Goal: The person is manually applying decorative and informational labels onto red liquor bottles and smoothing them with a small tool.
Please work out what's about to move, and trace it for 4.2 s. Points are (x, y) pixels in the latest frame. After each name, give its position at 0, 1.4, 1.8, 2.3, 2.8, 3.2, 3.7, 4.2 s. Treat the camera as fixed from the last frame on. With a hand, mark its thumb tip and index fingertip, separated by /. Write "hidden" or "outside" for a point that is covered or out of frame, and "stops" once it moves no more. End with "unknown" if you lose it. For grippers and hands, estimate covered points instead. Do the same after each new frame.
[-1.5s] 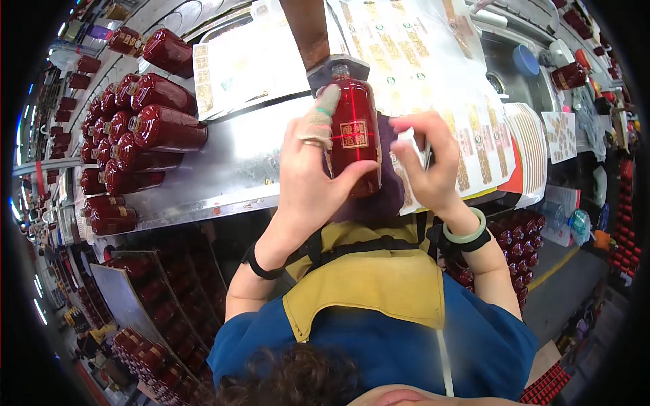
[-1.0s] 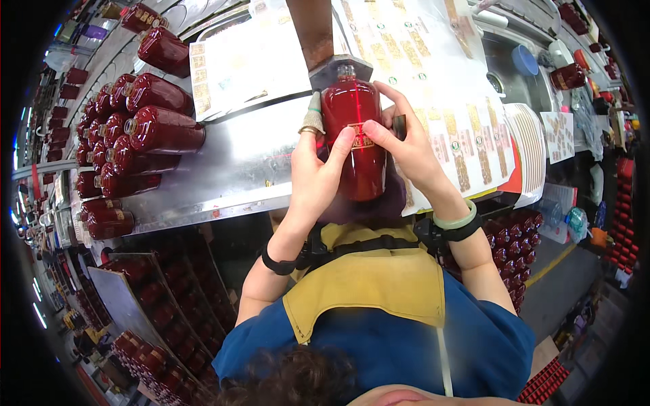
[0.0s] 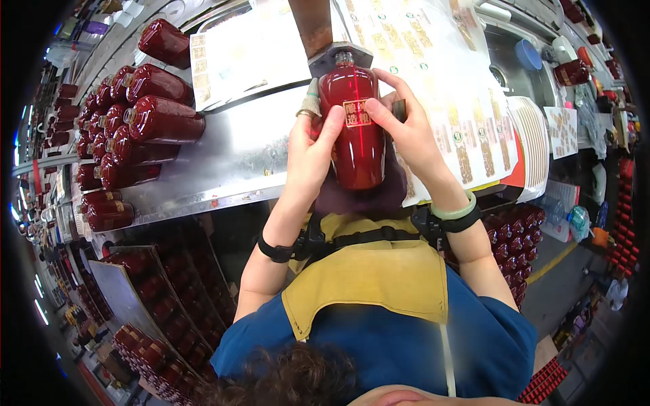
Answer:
small dark green scraper: (399, 111) (401, 112) (400, 112) (400, 112) (383, 159) (383, 161) (382, 159) (403, 113)
right hand: (366, 104)/(372, 74) (364, 110)/(372, 76) (364, 113)/(373, 76) (364, 114)/(373, 77) (381, 143)/(380, 129) (379, 144)/(378, 131) (380, 141)/(380, 128) (373, 109)/(378, 105)

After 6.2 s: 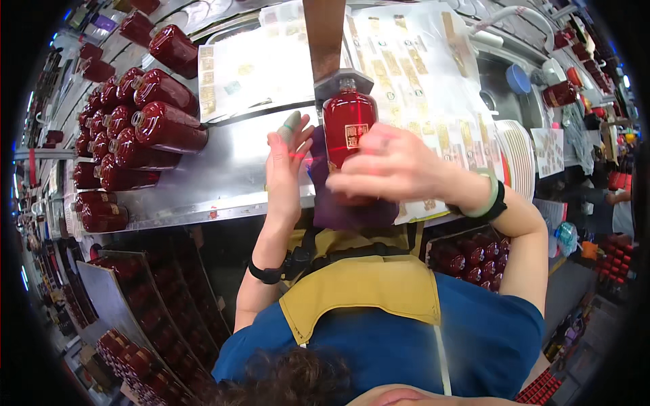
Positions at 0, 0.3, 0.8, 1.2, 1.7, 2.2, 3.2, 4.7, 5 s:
red bottle with square gold label: (350, 134) (353, 138) (254, 221) (30, 202) (81, 152) (81, 153) hidden hidden hidden
red bottle with tall gold label: hidden hidden hidden hidden hidden hidden (41, 187) (351, 144) (352, 144)
small dark green scraper: hidden hidden (410, 147) (364, 160) (376, 156) hidden hidden (384, 182) (385, 183)
left hand: (266, 132)/(297, 115) (306, 120)/(328, 126) (266, 172)/(277, 139) (40, 168)/(32, 185) (95, 132)/(80, 149) (97, 116)/(86, 135) unknown
right hand: (365, 125)/(352, 123) (382, 168)/(370, 166) (413, 148)/(420, 138) (367, 156)/(367, 145) (374, 158)/(372, 145) (354, 163)/(352, 151) (332, 182)/(332, 136) (361, 196)/(380, 131) (363, 195)/(382, 132)

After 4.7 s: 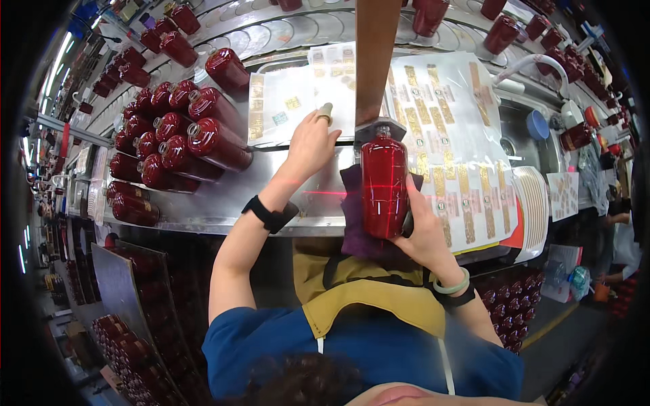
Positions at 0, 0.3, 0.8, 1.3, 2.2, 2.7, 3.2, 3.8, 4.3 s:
small dark green scraper: (408, 221) (409, 222) (408, 218) (406, 223) (420, 156) (420, 157) (421, 158) (423, 177) (423, 178)
tall gold character label: hidden hidden hidden (360, 139) (387, 177) stops
left hand: (336, 131)/(326, 110) (351, 111)/(355, 97) (327, 142)/(331, 131) (345, 137)/(342, 114) (390, 191)/(370, 157) (389, 191)/(369, 157) (388, 193)/(368, 159) (380, 173)/(364, 148) (379, 174)/(362, 149)
right hand: (387, 232)/(409, 176) (388, 231)/(411, 177) (384, 232)/(409, 170) (386, 237)/(399, 176) (389, 156)/(390, 142) (387, 157)/(393, 144) (388, 157)/(393, 144) (393, 175)/(403, 147) (391, 178)/(403, 149)

